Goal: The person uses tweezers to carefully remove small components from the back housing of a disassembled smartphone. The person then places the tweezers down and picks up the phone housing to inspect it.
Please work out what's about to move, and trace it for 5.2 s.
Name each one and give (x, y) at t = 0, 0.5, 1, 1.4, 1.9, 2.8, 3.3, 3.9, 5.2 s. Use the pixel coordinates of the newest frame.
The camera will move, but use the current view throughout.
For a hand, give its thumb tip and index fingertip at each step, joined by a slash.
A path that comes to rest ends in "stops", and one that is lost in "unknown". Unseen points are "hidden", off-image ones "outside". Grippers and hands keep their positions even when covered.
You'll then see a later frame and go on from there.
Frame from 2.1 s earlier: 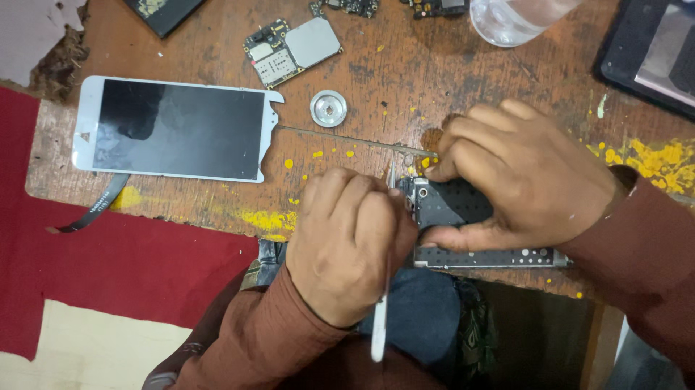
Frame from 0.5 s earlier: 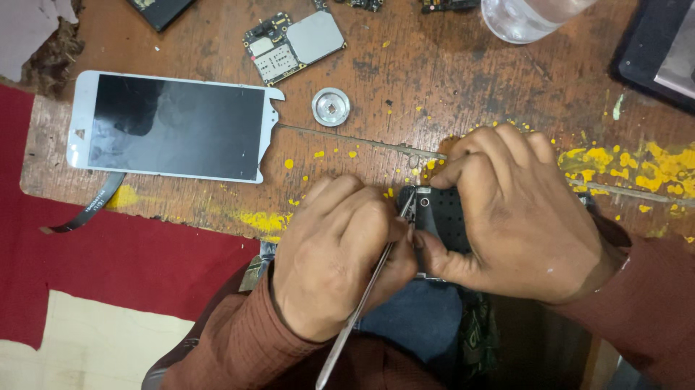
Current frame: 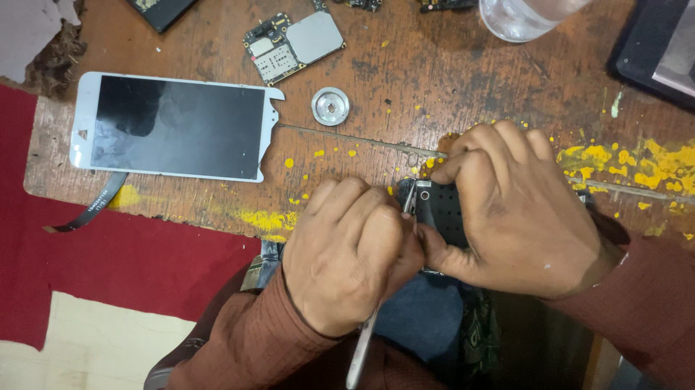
left hand: (410, 227)/(391, 234) (399, 231)/(387, 231) (411, 228)/(392, 231) (400, 226)/(385, 225) (409, 230)/(389, 228) (408, 236)/(393, 227) (395, 233)/(384, 231) (411, 232)/(391, 230) (403, 220)/(388, 221)
right hand: (417, 237)/(459, 176) (419, 232)/(458, 177) (421, 236)/(453, 177) (416, 233)/(456, 172) (420, 233)/(455, 175) (415, 241)/(451, 182) (417, 234)/(451, 180) (419, 240)/(449, 180) (420, 203)/(422, 165)

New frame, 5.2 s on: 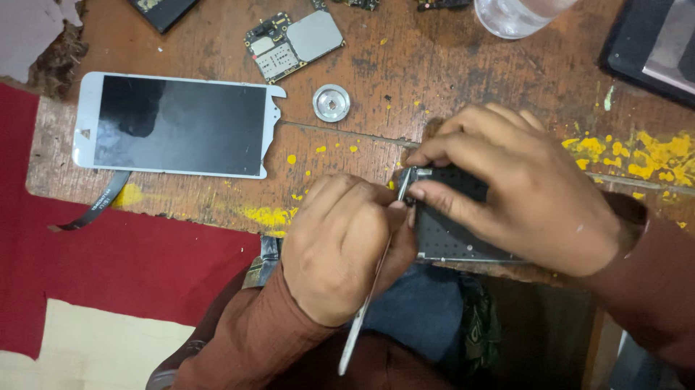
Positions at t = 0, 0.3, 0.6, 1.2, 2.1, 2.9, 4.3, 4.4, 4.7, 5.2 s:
metal tweezers: (378, 271) (385, 274) (375, 273) (389, 285) (388, 283) (388, 282) (361, 279) (368, 274) (367, 262) (369, 258)
black perforated phone housing: (486, 217) (497, 215) (499, 216) (502, 217) (501, 218) (498, 218) stops
left hand: (404, 216)/(389, 216) (409, 214)/(395, 225) (400, 219)/(390, 216) (417, 249)/(396, 265) (420, 250)/(394, 262) (422, 245)/(393, 259) (399, 235)/(382, 223) (405, 232)/(389, 224) (405, 215)/(391, 212) (409, 223)/(392, 214)
right hand: (420, 199)/(420, 162) (420, 185)/(421, 168) (421, 169)/(437, 151) (439, 159)/(443, 146) (468, 164)/(447, 155) (486, 86)/(472, 107) (448, 199)/(432, 152) (447, 196)/(430, 152) (440, 203)/(436, 163) (441, 206)/(439, 165)

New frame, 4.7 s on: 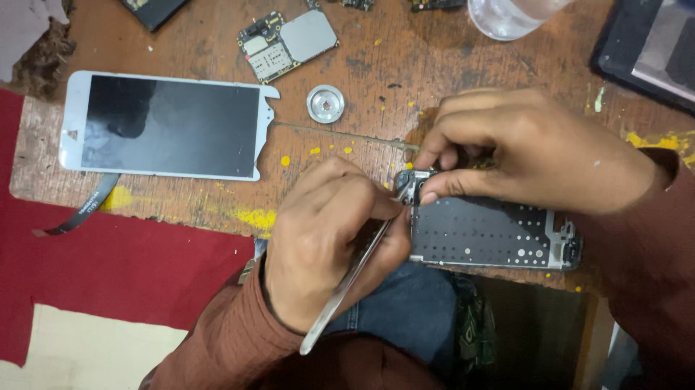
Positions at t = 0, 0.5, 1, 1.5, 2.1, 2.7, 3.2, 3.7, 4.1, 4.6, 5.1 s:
metal tweezers: (362, 263) (363, 260) (357, 259) (360, 259) (358, 260) (351, 260) (347, 258) (350, 262) (358, 253) stops
black perforated phone housing: (488, 221) (489, 221) (489, 220) (490, 221) (490, 220) (487, 219) (482, 216) (482, 208) (482, 208) (478, 213) (480, 213)
left hand: (399, 217)/(385, 213) (403, 224)/(387, 215) (402, 221)/(385, 212) (403, 223)/(390, 210) (401, 222)/(388, 210) (407, 222)/(385, 215) (402, 222)/(383, 214) (395, 206)/(371, 201) (394, 210)/(383, 200) stops
right hand: (434, 204)/(430, 164) (435, 206)/(433, 166) (439, 206)/(442, 168) (441, 206)/(442, 168) (438, 207)/(439, 169) (436, 204)/(439, 166) (433, 201)/(423, 160) (445, 127)/(459, 107) (442, 192)/(431, 131) (438, 209)/(432, 156) (440, 213)/(436, 158)

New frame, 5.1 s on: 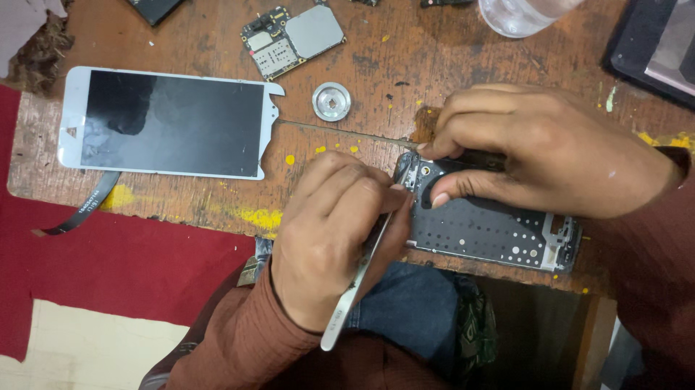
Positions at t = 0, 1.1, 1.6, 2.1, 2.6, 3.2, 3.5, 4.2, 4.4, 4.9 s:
metal tweezers: (368, 255) (355, 263) (359, 258) (357, 262) (354, 262) stops
left hand: (401, 205)/(388, 200) (399, 221)/(385, 216) (401, 220)/(387, 214) (401, 227)/(387, 219) (400, 226)/(384, 220) stops
right hand: (445, 213)/(441, 157) (440, 221)/(431, 169) (446, 222)/(436, 169) stops

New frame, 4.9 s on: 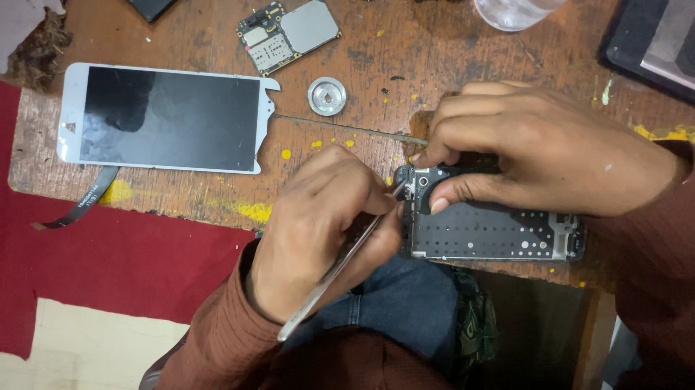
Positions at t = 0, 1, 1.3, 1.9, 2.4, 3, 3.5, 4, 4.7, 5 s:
metal tweezers: (345, 258) (352, 254) (353, 256) (367, 260) (353, 258) (342, 251) (347, 251) (340, 265) (363, 263) (360, 265)
black perforated phone housing: (490, 213) (488, 213) (488, 214) (488, 213) (488, 213) (493, 194) (498, 191) (497, 185) (495, 198) (494, 198)
left hand: (393, 222)/(375, 216) (394, 214)/(377, 208) (396, 215)/(380, 209) (400, 207)/(391, 197) (395, 214)/(381, 207) (394, 196)/(364, 193) (399, 203)/(366, 200) (394, 223)/(381, 210) (406, 220)/(399, 212) (404, 228)/(395, 218)
right hand: (446, 217)/(434, 165) (444, 217)/(433, 165) (445, 216)/(433, 165) (440, 216)/(430, 162) (437, 222)/(430, 164) (441, 222)/(477, 136) (451, 216)/(489, 128) (451, 214)/(473, 126) (462, 243)/(469, 151) (457, 244)/(464, 150)

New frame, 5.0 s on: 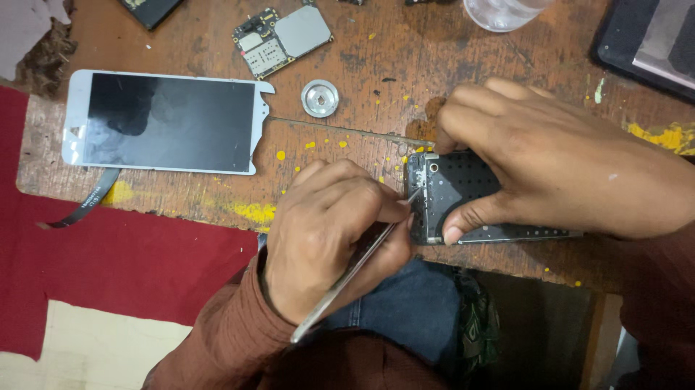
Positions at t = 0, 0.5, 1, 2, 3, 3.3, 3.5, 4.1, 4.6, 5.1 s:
metal tweezers: (358, 263) (359, 262) (362, 262) (371, 286) (394, 277) (381, 281) (384, 280) (392, 279) (397, 277) (388, 280)
left hand: (402, 227)/(392, 217) (403, 222)/(390, 214) (404, 227)/(391, 216) (403, 229)/(394, 226) (410, 223)/(394, 230) (404, 228)/(392, 227) (413, 235)/(399, 232) (415, 224)/(400, 230) (421, 229)/(405, 227) (410, 228)/(399, 230)
right hand: (456, 243)/(462, 150) (457, 242)/(460, 152) (451, 243)/(451, 151) (455, 237)/(462, 144) (440, 245)/(437, 151) stops

